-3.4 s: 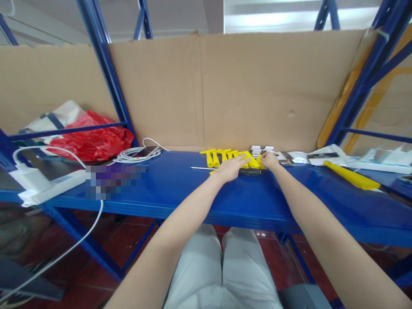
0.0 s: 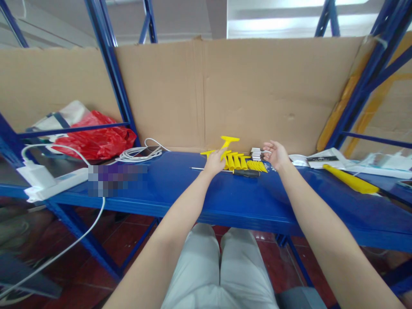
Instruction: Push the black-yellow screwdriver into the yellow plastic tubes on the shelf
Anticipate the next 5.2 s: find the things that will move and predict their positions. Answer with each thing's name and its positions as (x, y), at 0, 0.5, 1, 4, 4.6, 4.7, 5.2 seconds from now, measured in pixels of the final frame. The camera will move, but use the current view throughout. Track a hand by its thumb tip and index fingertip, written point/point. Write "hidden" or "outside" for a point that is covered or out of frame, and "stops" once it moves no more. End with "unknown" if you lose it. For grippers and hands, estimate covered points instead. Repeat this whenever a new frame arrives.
yellow T-shaped plastic tube: (225, 146) (203, 155) (203, 156) (201, 159) stops
yellow-handled scraper: hidden hidden hidden hidden (264, 120) (250, 134) (241, 148)
left hand: (221, 158)/(227, 148) (206, 160)/(206, 158) (206, 158)/(207, 158) (219, 158)/(223, 151) (227, 148)/(220, 139) (227, 146)/(219, 137) (220, 141)/(215, 135)
right hand: (269, 141)/(265, 143) (260, 149)/(259, 148) (253, 155)/(253, 154) unknown

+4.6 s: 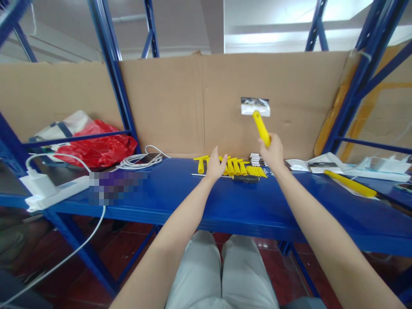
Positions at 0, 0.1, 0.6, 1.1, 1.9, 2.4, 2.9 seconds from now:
yellow-handled scraper: (261, 127) (249, 141) (240, 154) (240, 154) (237, 163) (235, 163) (232, 165)
flat yellow plastic strip: hidden hidden (219, 142) (221, 141) (215, 148) (213, 148) (204, 149)
left hand: (226, 154)/(219, 145) (226, 152)/(219, 143) (219, 148)/(214, 141) (226, 150)/(229, 149) (220, 148)/(226, 150) (216, 144)/(224, 147) (213, 151)/(214, 146)
right hand: (261, 140)/(263, 136) (251, 150)/(252, 146) (241, 161)/(241, 157) (241, 161)/(242, 156) (237, 158)/(238, 154) (240, 156)/(244, 161) (239, 156)/(244, 163)

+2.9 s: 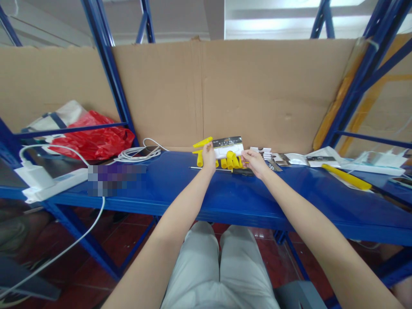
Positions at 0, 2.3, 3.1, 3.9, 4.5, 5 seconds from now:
black-yellow screwdriver: (237, 171) (237, 171) (237, 171) (243, 159) (282, 147) (280, 147)
yellow-handled scraper: (231, 158) (218, 161) (219, 169) stops
left hand: (212, 144)/(213, 139) (219, 152)/(219, 146) (228, 159)/(228, 155) (226, 158)/(227, 155) (224, 162)/(227, 160) (223, 163)/(224, 160)
right hand: (237, 149)/(242, 156) (275, 160)/(279, 158) (252, 161)/(254, 159) (249, 162)/(252, 159) (304, 136)/(303, 143) (304, 138)/(302, 145)

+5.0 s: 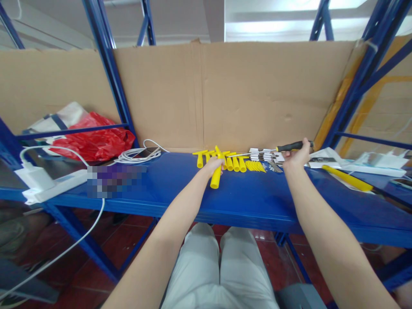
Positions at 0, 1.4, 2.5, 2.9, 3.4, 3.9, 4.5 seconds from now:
black-yellow screwdriver: (281, 149) (280, 149) (273, 147) (273, 148) (270, 149) stops
right hand: (304, 139)/(302, 146) (304, 140)/(302, 146) (297, 141)/(291, 142) (302, 137)/(294, 145) (296, 141)/(288, 147) unknown

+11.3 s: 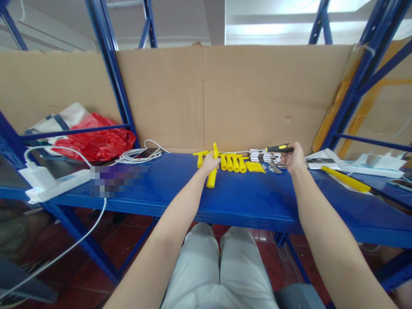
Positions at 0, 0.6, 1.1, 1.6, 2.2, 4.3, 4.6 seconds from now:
black-yellow screwdriver: (268, 149) (269, 150) (273, 152) (259, 156) (238, 174) stops
yellow-handled scraper: (213, 171) (213, 171) (214, 171) (215, 170) (223, 175) (224, 176) (232, 175)
left hand: (219, 161)/(221, 160) (219, 161)/(221, 160) (220, 162)/(222, 160) (221, 161)/(224, 159) (231, 166)/(235, 164) (234, 169)/(237, 168) (242, 169)/(244, 169)
right hand: (289, 140)/(288, 146) (287, 137)/(289, 148) (294, 142)/(293, 146) (273, 146)/(272, 150) (240, 169)/(241, 166) unknown

